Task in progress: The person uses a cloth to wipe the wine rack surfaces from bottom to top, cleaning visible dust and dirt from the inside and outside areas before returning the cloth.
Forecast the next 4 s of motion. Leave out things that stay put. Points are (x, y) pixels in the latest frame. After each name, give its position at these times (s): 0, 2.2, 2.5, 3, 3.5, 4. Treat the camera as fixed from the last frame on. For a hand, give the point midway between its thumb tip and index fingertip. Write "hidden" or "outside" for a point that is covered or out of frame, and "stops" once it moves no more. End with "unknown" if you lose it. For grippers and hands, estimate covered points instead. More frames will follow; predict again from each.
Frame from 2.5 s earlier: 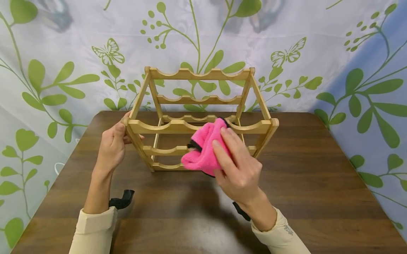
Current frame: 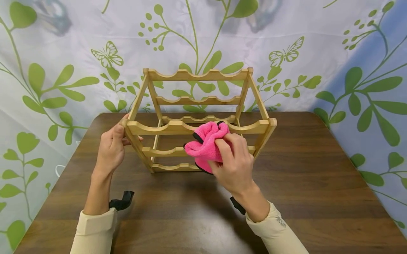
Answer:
wooden wine rack: (199, 120) (199, 120) (199, 120) (197, 121) (194, 125) (195, 128)
pink cloth with black trim: (207, 145) hidden (301, 134) (299, 134) (289, 137) (250, 159)
left hand: (129, 119) (189, 125) (233, 122) (231, 129) (213, 138) (200, 140)

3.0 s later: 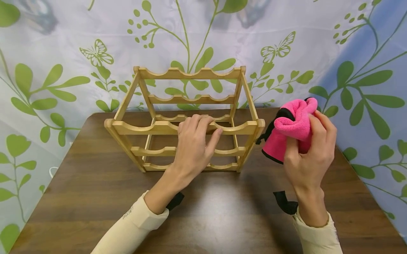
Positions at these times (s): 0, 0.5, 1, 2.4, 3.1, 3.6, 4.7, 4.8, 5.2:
wooden wine rack: (188, 119) (184, 123) (185, 126) (187, 128) (187, 130) (190, 130) stops
pink cloth with black trim: (289, 130) (279, 133) (240, 156) (239, 153) (239, 146) (242, 144) (241, 144) (241, 143) (236, 145)
left hand: (222, 126) (203, 137) (190, 139) (184, 142) (174, 142) (166, 140) (196, 176) (196, 176) (188, 173)
right hand: (304, 121) (292, 125) (243, 149) (242, 143) (243, 136) (247, 135) (245, 133) (243, 134) (239, 136)

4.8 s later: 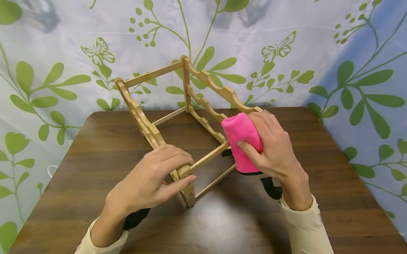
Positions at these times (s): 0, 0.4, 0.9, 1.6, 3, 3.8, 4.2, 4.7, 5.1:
wooden wine rack: (191, 128) (193, 127) (194, 126) (197, 125) stops
pink cloth with black trim: (243, 141) (238, 143) (232, 146) (228, 152) (182, 150) (170, 147) (180, 146) (194, 147) (207, 147)
left hand: (198, 173) (190, 170) (180, 167) (165, 152) (153, 132) stops
right hand: (245, 132) (241, 134) (235, 136) (232, 143) (182, 149) (172, 144) (185, 144) (199, 142) (211, 143)

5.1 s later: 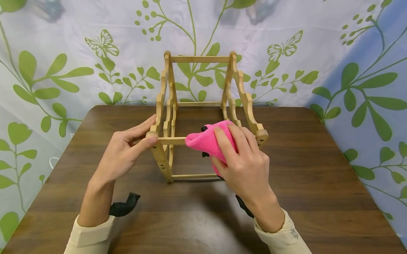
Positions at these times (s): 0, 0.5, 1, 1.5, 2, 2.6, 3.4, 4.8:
wooden wine rack: (202, 119) (197, 118) (195, 117) (194, 117) (194, 117) (194, 117) (195, 116) (187, 118)
pink cloth with black trim: (213, 143) (240, 144) (244, 146) (242, 149) (246, 153) (254, 158) (272, 138) (222, 149)
left hand: (159, 128) (151, 125) (144, 121) (143, 120) (203, 140) (216, 142) (205, 138) (180, 139)
right hand: (217, 140) (248, 140) (252, 127) (246, 131) (251, 135) (256, 142) (278, 121) (221, 137)

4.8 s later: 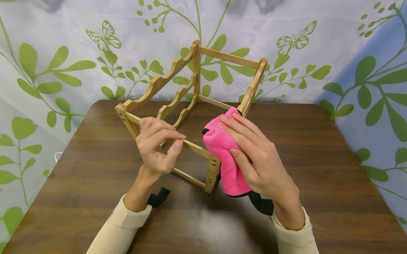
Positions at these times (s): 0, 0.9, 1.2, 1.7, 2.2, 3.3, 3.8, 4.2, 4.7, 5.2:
wooden wine rack: (191, 115) (191, 115) (191, 115) (191, 115) (191, 114) (196, 117) (196, 118) (197, 118) stops
pink cloth with black trim: (228, 150) (226, 146) (225, 146) (229, 133) (229, 134) (238, 130) (241, 129) (245, 128) (257, 129) (257, 129)
left hand: (183, 138) (175, 135) (172, 134) (169, 134) (167, 134) (152, 133) (148, 133) (145, 133) (140, 132) (176, 164)
right hand: (227, 137) (226, 133) (227, 132) (228, 132) (231, 127) (243, 122) (245, 124) (249, 121) (265, 115) (265, 114)

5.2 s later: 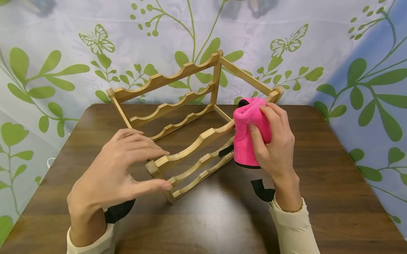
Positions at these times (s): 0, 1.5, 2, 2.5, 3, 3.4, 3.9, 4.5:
pink cloth with black trim: (251, 131) (281, 120) (265, 121) (258, 123) (233, 135) (224, 137) (207, 147) (195, 148)
left hand: (168, 168) (140, 122) (140, 121) (138, 119) unknown
right hand: (257, 117) (295, 112) (283, 110) (271, 115) (241, 125) (233, 130) (214, 139) (198, 147)

